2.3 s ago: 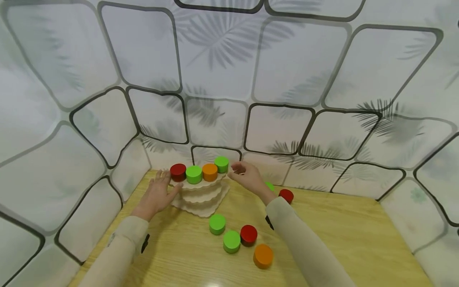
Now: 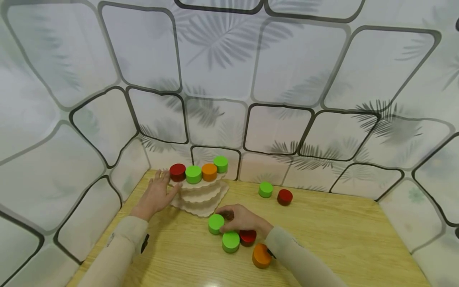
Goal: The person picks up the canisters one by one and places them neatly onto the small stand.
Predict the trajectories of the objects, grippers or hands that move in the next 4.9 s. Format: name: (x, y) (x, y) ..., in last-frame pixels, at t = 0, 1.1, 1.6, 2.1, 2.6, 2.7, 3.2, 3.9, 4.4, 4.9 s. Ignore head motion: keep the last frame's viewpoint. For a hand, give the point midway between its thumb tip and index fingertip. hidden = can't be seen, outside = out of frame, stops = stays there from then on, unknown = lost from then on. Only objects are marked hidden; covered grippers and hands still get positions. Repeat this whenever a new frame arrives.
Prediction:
green canister: (216, 224) (203, 202) (201, 200) (198, 198) (198, 198) (197, 198) (194, 196) stops
right hand: (216, 221) (202, 201) (199, 198) (199, 197) (200, 197) (200, 197) (198, 196) (196, 199) (195, 198) (205, 196)

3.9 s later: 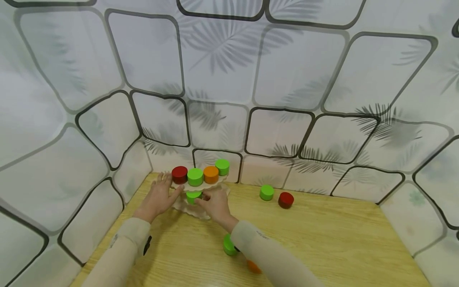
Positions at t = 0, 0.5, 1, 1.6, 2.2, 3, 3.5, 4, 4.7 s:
right hand: (198, 201) (196, 200) (206, 198) (231, 204) (246, 221) (249, 233) stops

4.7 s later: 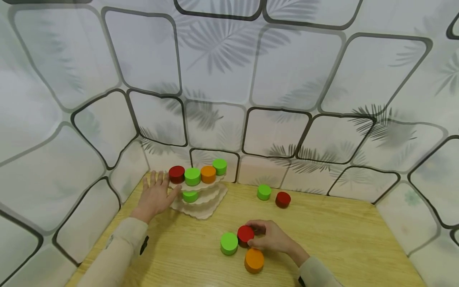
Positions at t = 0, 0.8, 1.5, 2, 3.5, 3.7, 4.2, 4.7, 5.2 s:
red canister: (245, 236) (238, 227) (222, 211) (215, 201) (207, 194) stops
right hand: (246, 234) (238, 224) (222, 209) (215, 199) (208, 195) (208, 195) (208, 192) stops

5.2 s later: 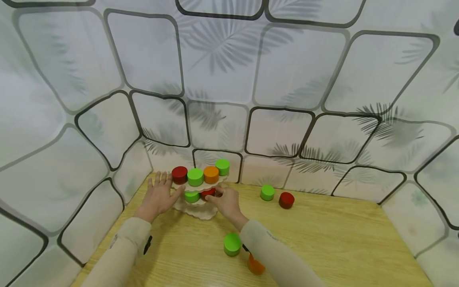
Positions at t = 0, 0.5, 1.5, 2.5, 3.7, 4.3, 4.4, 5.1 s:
green canister: (232, 245) (232, 245) (232, 245) (232, 245) (232, 243) (232, 243) (232, 243) (233, 225)
right hand: (208, 192) (208, 193) (228, 217) (232, 237) (232, 240) (232, 241) (232, 240) (232, 223)

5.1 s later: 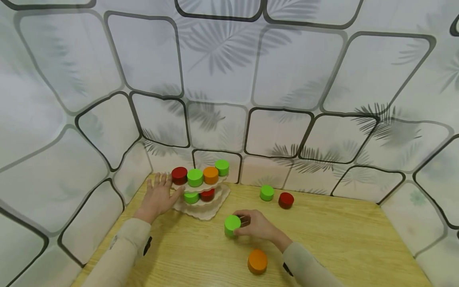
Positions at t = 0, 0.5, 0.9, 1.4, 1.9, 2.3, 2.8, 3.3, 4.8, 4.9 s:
green canister: (232, 226) (232, 212) (230, 201) (228, 193) (226, 190) (224, 189) (222, 188) stops
right hand: (232, 224) (232, 209) (231, 199) (228, 191) (225, 189) (224, 187) (222, 186) stops

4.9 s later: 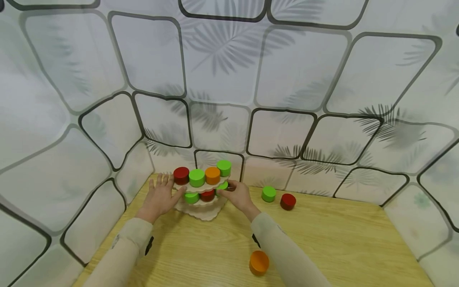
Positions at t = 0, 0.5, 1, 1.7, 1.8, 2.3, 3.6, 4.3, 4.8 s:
orange canister: (259, 263) (259, 263) (259, 263) (259, 263) (259, 263) (259, 263) (259, 262) (234, 239) (218, 227)
right hand: (221, 186) (225, 187) (237, 205) (251, 237) (253, 241) (254, 256) (257, 259) (232, 237) (216, 226)

